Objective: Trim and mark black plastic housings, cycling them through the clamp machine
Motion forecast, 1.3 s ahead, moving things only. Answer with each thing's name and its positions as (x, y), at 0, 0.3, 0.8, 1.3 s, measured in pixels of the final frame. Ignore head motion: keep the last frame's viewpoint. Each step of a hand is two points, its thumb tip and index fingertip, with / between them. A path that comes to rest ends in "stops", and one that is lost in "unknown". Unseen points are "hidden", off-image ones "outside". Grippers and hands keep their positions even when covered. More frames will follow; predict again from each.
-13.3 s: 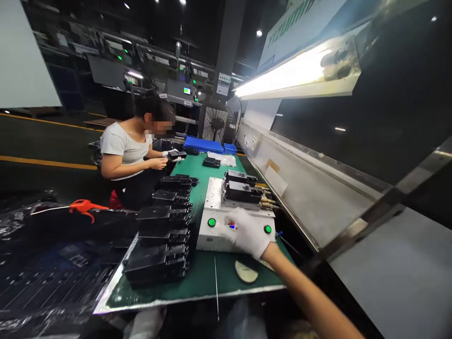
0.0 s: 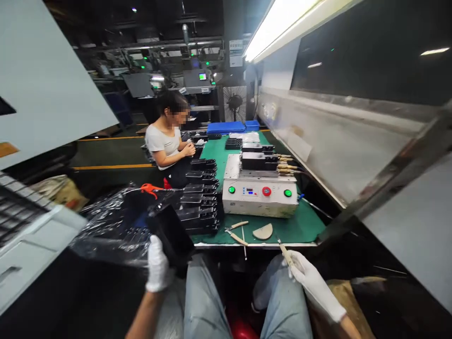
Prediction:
black plastic housing: (172, 235) (178, 261) (179, 265) hidden
trimming knife with beige handle: (286, 254) (223, 297) (215, 305) (227, 291)
left hand: (152, 232)/(170, 222) (155, 264)/(173, 244) (158, 270)/(170, 251) unknown
right hand: (286, 261)/(278, 253) (227, 301)/(218, 296) (219, 303)/(214, 314) (232, 289)/(230, 301)

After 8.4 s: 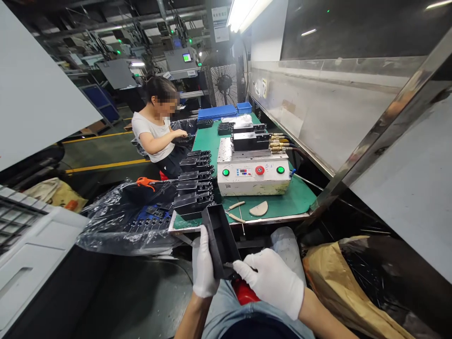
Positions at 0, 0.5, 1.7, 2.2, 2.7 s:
black plastic housing: (192, 203) (192, 203) (201, 201) (181, 218) (192, 225)
trimming knife with beige handle: (233, 266) (256, 272) (250, 255) (213, 244) (229, 240)
right hand: (235, 259)/(249, 281) (256, 272)/(268, 290) (253, 251)/(246, 266) (217, 245)/(215, 256) (231, 239)/(233, 256)

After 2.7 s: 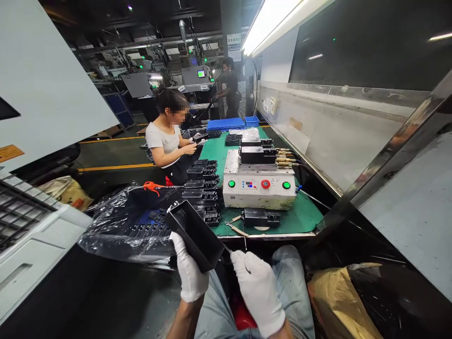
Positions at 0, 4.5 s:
trimming knife with beige handle: (232, 254) (232, 300)
right hand: (234, 254)/(235, 272) (241, 283)/(235, 312)

